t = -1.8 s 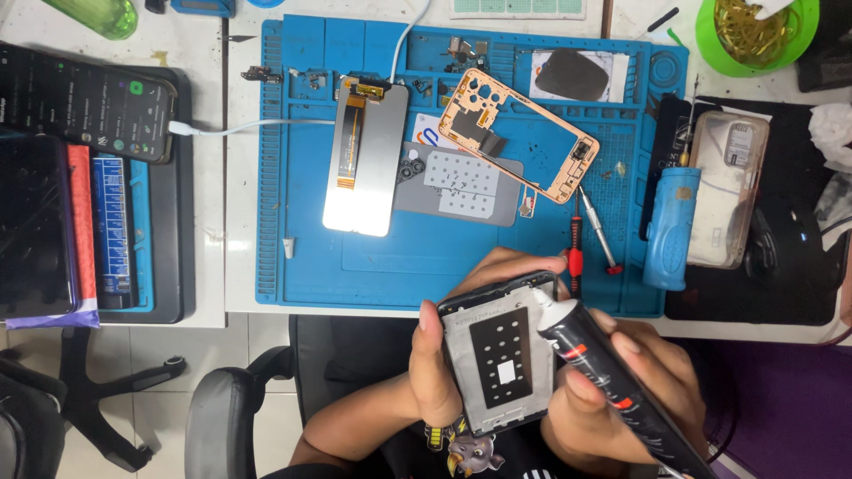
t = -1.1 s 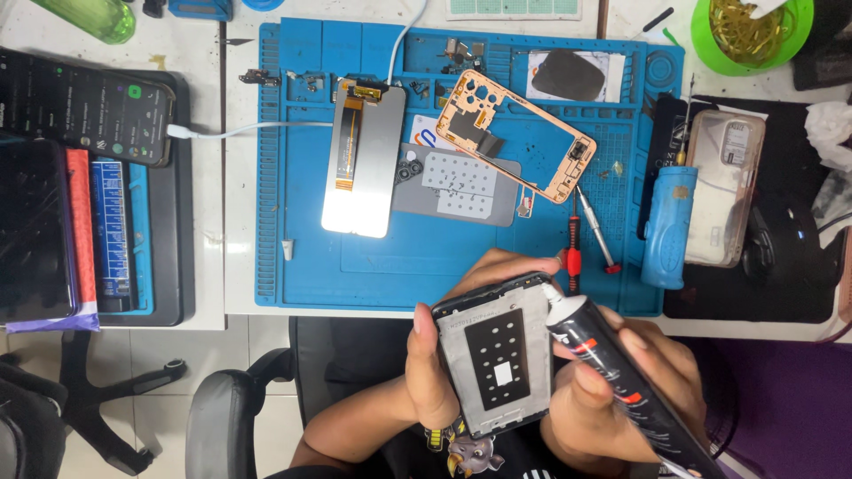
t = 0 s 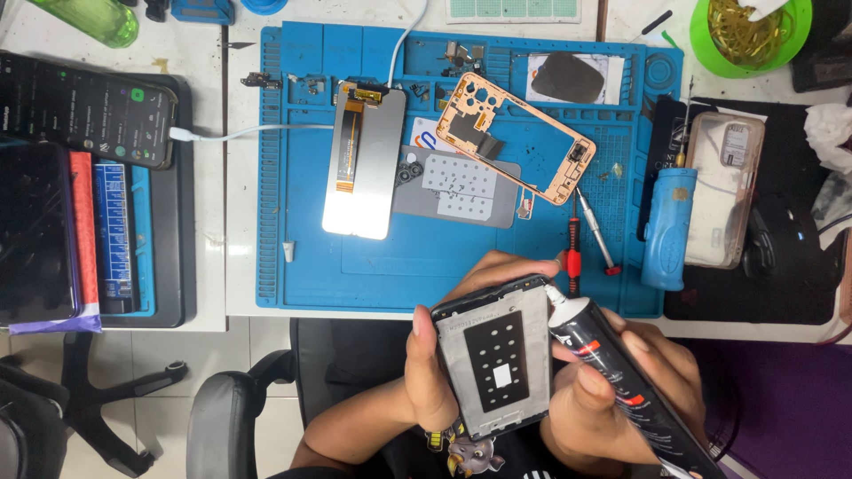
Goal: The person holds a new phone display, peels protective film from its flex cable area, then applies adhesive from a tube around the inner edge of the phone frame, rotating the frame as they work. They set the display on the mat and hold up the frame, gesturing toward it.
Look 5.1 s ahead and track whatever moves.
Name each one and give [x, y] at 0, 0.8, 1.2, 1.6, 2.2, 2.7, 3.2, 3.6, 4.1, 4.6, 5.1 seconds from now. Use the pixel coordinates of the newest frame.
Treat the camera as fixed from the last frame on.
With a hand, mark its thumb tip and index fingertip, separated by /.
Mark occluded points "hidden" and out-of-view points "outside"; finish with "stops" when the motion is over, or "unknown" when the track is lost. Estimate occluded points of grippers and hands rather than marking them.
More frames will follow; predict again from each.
black and silver phone frame: [495, 357] [495, 358] [488, 352] [480, 322] [507, 402] [524, 374] [516, 335] [500, 314] [513, 295] [529, 292] [532, 294]
black adhesive tube: [631, 390] [633, 393] [635, 395] [648, 344] [697, 266] [699, 361] [694, 348] [632, 428] [542, 447] [539, 436] [544, 435]
left hand: [402, 305]/[545, 272] [404, 306]/[542, 275] [389, 296]/[529, 253] [352, 361]/[412, 242] [435, 283]/[587, 269] [459, 299]/[573, 233] [513, 263]/[572, 257] [482, 216]/[567, 217] [494, 225]/[588, 222] [515, 211]/[620, 199] [520, 211]/[620, 200]
right hand: [602, 371]/[645, 337] [600, 376]/[644, 342] [606, 384]/[645, 346] [671, 366]/[624, 309] [731, 279]/[666, 253] [729, 401]/[682, 319] [711, 362]/[684, 293] [611, 458]/[613, 371] [489, 454]/[520, 399] [485, 437]/[515, 389] [496, 440]/[526, 385]

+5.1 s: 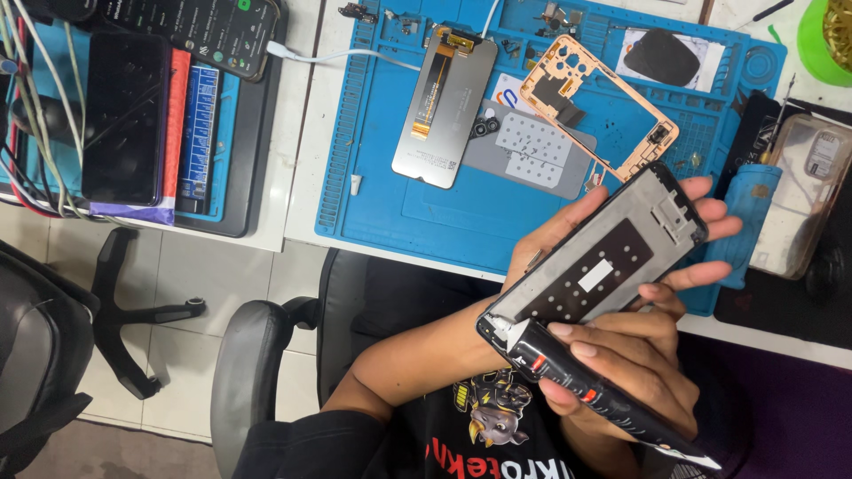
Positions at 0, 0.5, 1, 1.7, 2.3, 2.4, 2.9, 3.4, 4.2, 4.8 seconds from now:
black and silver phone frame: [592, 269] [592, 274] [589, 277] [590, 282] [590, 285] [593, 284] [592, 285] [593, 287] stops
black adhesive tube: [602, 395] [608, 388] [610, 390] [619, 385] [625, 384] [620, 389] [639, 382] stops
left hand: [600, 181]/[704, 187] [603, 183]/[703, 197] [601, 197]/[698, 208] [597, 208]/[688, 218] [601, 207]/[695, 217] [613, 204]/[728, 222] [611, 199]/[710, 212] [612, 201]/[711, 215] [613, 206]/[713, 220] [609, 210]/[708, 224]
right hand: [552, 392]/[587, 347] [558, 390]/[595, 344] [560, 384]/[591, 344] [567, 384]/[602, 342] [575, 383]/[611, 341] [561, 382]/[599, 346] [584, 377]/[619, 341] [589, 374]/[621, 340] stops

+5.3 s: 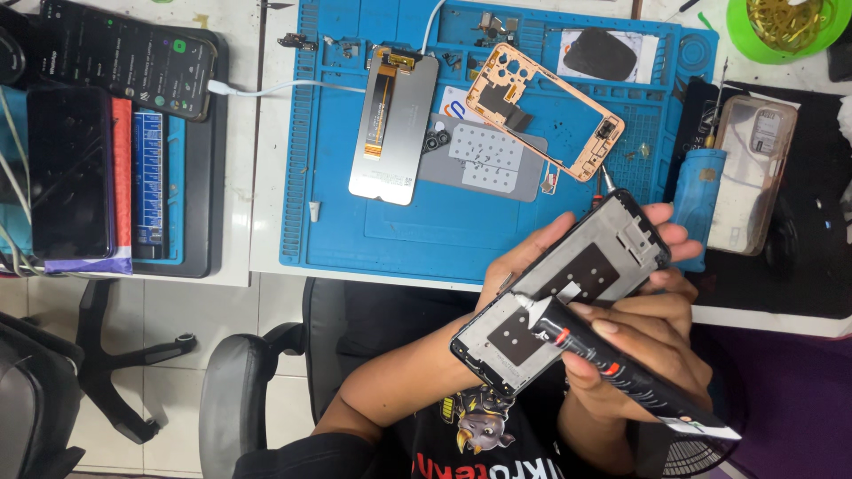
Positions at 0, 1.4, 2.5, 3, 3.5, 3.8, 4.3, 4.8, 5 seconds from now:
black and silver phone frame: [559, 293] [559, 300] [557, 301] [556, 302] [556, 304] [557, 305] stops
black adhesive tube: [622, 367] [626, 367] [630, 366] [640, 359] [641, 361] [645, 367] [660, 359] [653, 365] [666, 359]
left hand: [565, 214]/[663, 218] [568, 213]/[669, 221] [570, 218]/[666, 225] [569, 218]/[663, 229] [568, 220]/[659, 230] [565, 216]/[672, 227] [572, 223]/[679, 239] [572, 221]/[691, 234] [575, 227]/[682, 242]
right hand: [573, 365]/[603, 329] [580, 362]/[612, 327] [583, 356]/[616, 324] [591, 350]/[624, 320] [594, 353]/[625, 322] [596, 355]/[628, 323] [606, 351]/[641, 316] stops

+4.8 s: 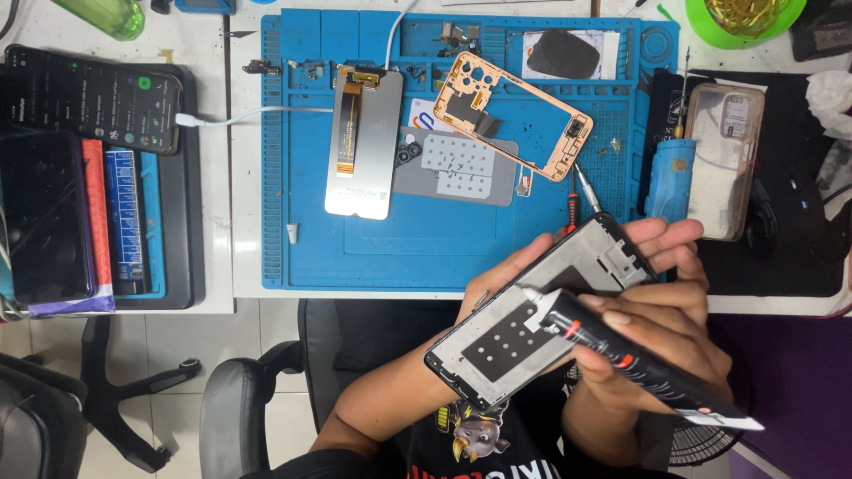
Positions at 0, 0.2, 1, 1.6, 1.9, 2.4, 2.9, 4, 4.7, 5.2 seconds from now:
black adhesive tube: [634, 361] [645, 354] [637, 356] [649, 354] [654, 351] [667, 347] [672, 345] [667, 343] [677, 340] [691, 338]
left hand: [543, 222]/[664, 225] [547, 228]/[657, 233] [554, 223]/[662, 230] [551, 227]/[668, 234] [557, 236]/[658, 243] [555, 237]/[657, 245] [552, 234]/[660, 241] [545, 240]/[645, 244] [546, 240]/[642, 247] [547, 245]/[620, 257]
right hand: [582, 353]/[620, 314] [585, 351]/[623, 312] [585, 348]/[622, 313] [598, 344]/[635, 308] [604, 339]/[640, 304] [608, 342]/[645, 306] [616, 333]/[655, 302] [612, 336]/[645, 303] [620, 327]/[655, 297] [634, 320]/[668, 292]

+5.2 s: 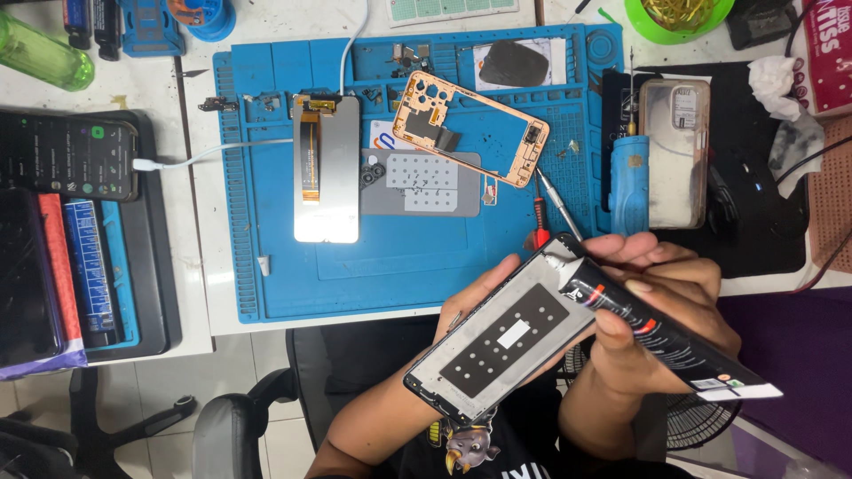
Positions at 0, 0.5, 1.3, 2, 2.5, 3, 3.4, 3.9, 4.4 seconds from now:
black and silver phone frame: [507, 329] [507, 330] [509, 332] [508, 334] [509, 334] [511, 333] [514, 333] [481, 312] [480, 285]
black adhesive tube: [656, 330] [655, 333] [665, 328] [670, 327] [669, 327] [676, 329] [679, 329] [652, 371] [659, 324]
left hand: [517, 249]/[590, 253] [514, 251]/[605, 249] [511, 260]/[580, 263] [506, 264]/[571, 273] [507, 263]/[574, 265] [512, 260]/[583, 261] [510, 255]/[590, 247] [409, 257]/[449, 192] [375, 276]/[452, 162]
right hand: [600, 318]/[631, 286] [598, 316]/[633, 283] [606, 306]/[645, 278] [618, 310]/[657, 280] [616, 301]/[658, 281] [621, 304]/[664, 285] [624, 306]/[672, 287] [681, 400]/[633, 348] [688, 341]/[636, 305]

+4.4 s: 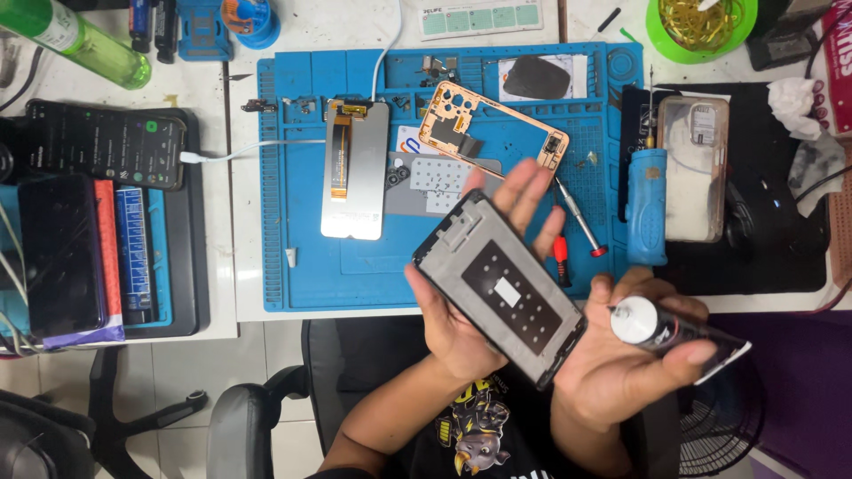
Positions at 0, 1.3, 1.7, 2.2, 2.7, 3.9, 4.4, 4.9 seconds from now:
black and silver phone frame: [499, 289] [512, 291] [514, 297] [515, 304] [517, 307] [521, 314] stops
black adhesive tube: [676, 338] [566, 353] [575, 351] [587, 350] [597, 346] [611, 341] stops
left hand: [400, 271]/[478, 169] [426, 278]/[554, 219] [426, 278]/[556, 221] [428, 277]/[559, 220] [432, 279]/[563, 222] [432, 282]/[565, 231] [430, 281]/[566, 235] [428, 281]/[569, 238]
right hand: [706, 356]/[654, 318] [513, 335]/[551, 303] [525, 333]/[562, 305] [532, 329]/[568, 305] [542, 331]/[577, 306] [560, 320]/[599, 294] [563, 319]/[602, 293] [567, 319]/[606, 297]

